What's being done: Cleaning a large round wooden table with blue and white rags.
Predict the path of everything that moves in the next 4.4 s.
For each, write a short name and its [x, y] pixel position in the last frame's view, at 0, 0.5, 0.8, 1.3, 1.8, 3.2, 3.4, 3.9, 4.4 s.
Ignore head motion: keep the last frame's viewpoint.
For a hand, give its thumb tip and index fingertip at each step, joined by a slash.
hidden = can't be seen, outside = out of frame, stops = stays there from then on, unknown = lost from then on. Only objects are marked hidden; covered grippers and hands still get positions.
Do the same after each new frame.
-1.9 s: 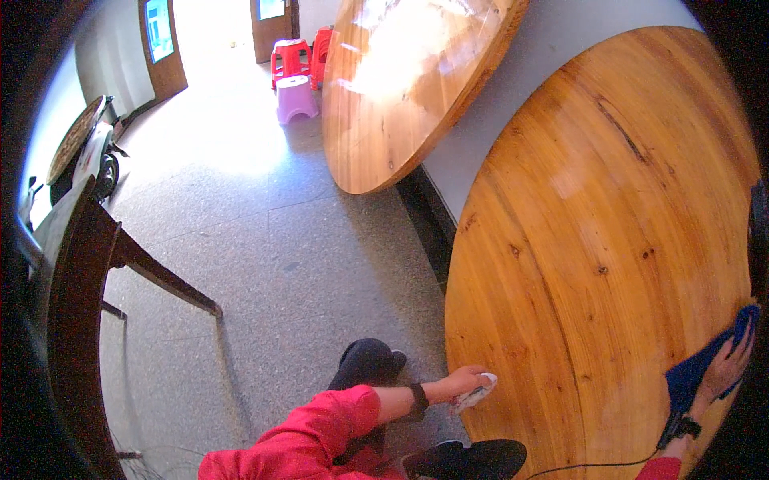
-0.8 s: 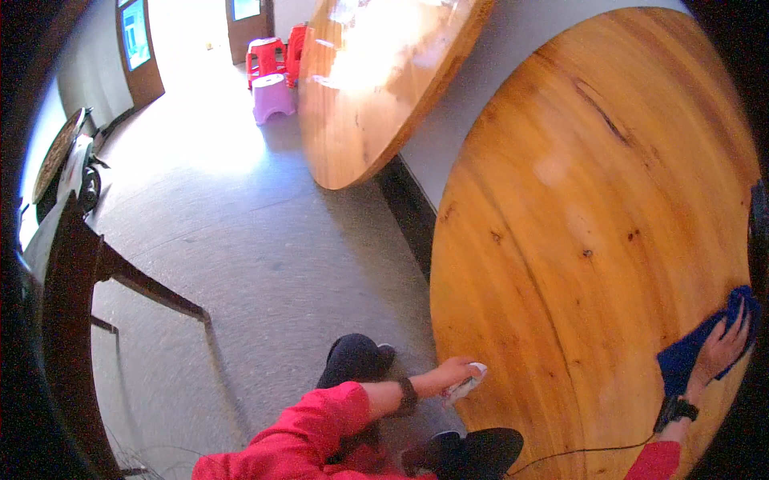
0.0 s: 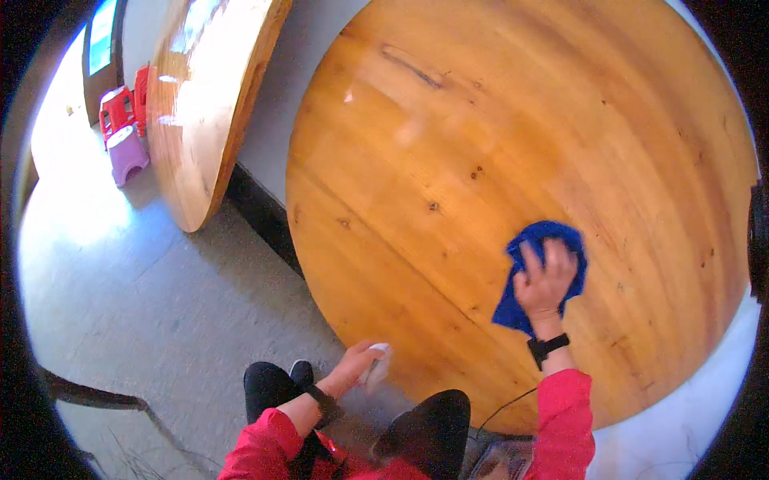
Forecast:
blue rag: [543, 264] [448, 281] [497, 238] [649, 290] [607, 359] [536, 130] [633, 165] [657, 296] [643, 328]
left hand: [379, 351]/[385, 347] [374, 346]/[378, 342] [378, 349]/[382, 346] [379, 357]/[385, 356] [386, 361]/[389, 363] stops
right hand: [525, 267]/[524, 245] [434, 290]/[420, 283] [494, 239]/[482, 222] [671, 280]/[690, 258] [625, 348]/[646, 340] [545, 106]/[528, 83] [657, 144]/[653, 109] [680, 278]/[699, 257] [664, 316]/[684, 304]

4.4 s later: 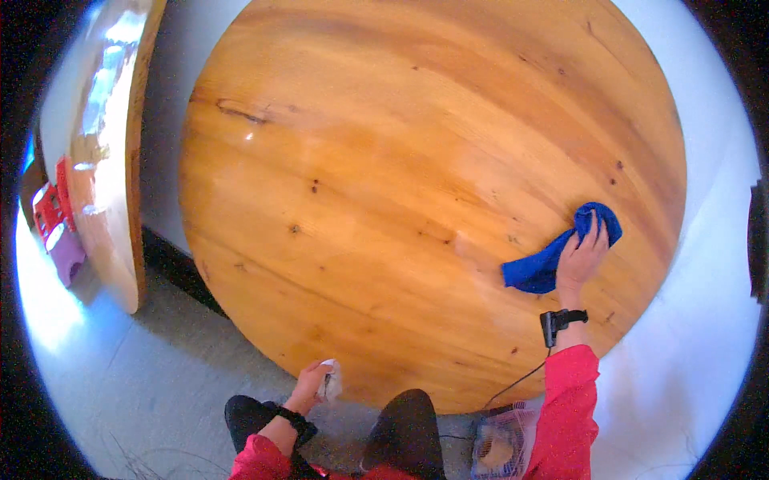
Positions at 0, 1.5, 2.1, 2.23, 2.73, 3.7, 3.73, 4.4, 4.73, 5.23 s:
blue rag: [560, 252] [551, 196] [594, 245] [583, 271] [526, 349] [496, 329] [501, 322] [442, 254] [380, 320] [381, 285]
right hand: [579, 233]/[596, 213] [560, 172]/[569, 145] [606, 220]/[624, 209] [603, 251]/[621, 244] [552, 339]/[566, 342] [513, 314]/[536, 306] [515, 306]/[538, 296] [426, 261]/[412, 246] [370, 339]/[357, 334] [381, 292]/[365, 283]

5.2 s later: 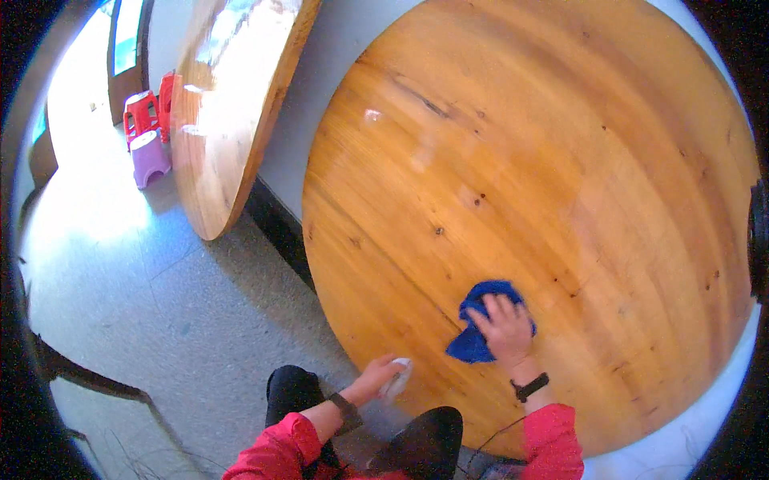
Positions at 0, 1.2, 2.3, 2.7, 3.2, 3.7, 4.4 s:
blue rag: [488, 317] [403, 289] [582, 204] [617, 295] [580, 386] [516, 415] [479, 407]
white rag: [398, 378] [400, 367] [386, 372] [378, 371] [394, 375] stops
left hand: [403, 365]/[406, 366] [397, 355]/[401, 353] [392, 365]/[395, 363] [381, 358]/[385, 356] [401, 362]/[405, 360] [408, 365]/[410, 365] [413, 366]/[415, 367]
right hand: [484, 323]/[473, 309] [384, 302]/[376, 297] [605, 191]/[603, 155] [636, 288]/[651, 263] [602, 377]/[619, 374] [541, 416]/[546, 424] [504, 405]/[503, 403]

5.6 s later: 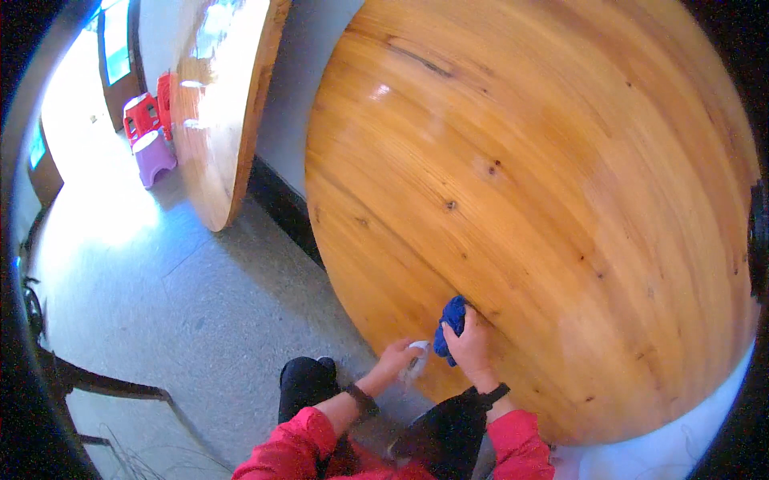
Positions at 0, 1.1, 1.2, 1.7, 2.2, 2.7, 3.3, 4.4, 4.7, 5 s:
blue rag: [452, 326] [409, 299] [423, 312] [486, 357] [546, 348] [544, 324] [477, 340] [687, 212] stops
white rag: [416, 361] [396, 347] [400, 347] [404, 356] [409, 359] [413, 361] [418, 360] [415, 364] stops
left hand: [420, 349]/[423, 346] [395, 332]/[400, 327] [397, 333]/[403, 328] [405, 341]/[411, 337] [413, 345]/[419, 342] [416, 345]/[419, 346] [420, 343]/[424, 344] [421, 349]/[423, 354] stops
right hand: [444, 324]/[465, 305] [400, 311]/[387, 303] [409, 324]/[397, 317] [474, 369]/[461, 365] [539, 366]/[534, 349] [531, 331]/[529, 313] [465, 349]/[454, 338] [682, 210]/[697, 177] [678, 212]/[692, 179] [676, 209]/[691, 178]

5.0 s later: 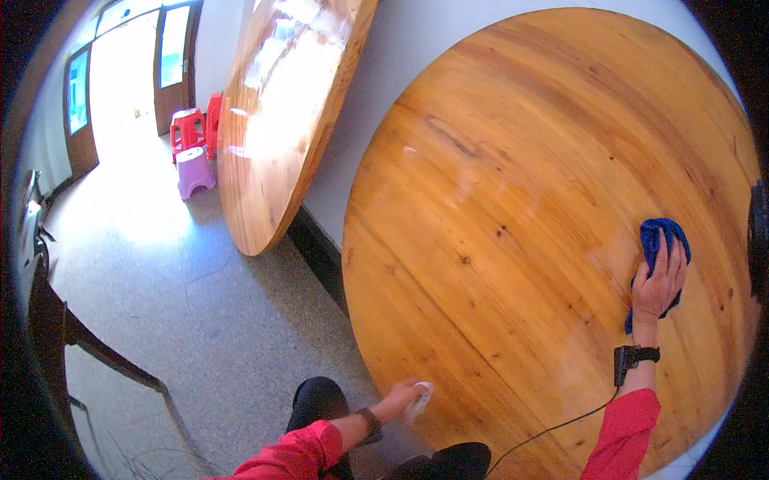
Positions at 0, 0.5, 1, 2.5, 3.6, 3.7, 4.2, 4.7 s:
right hand: [653, 259]/[664, 231] [652, 261]/[664, 232] [650, 263]/[662, 236] [641, 268]/[652, 240] stops

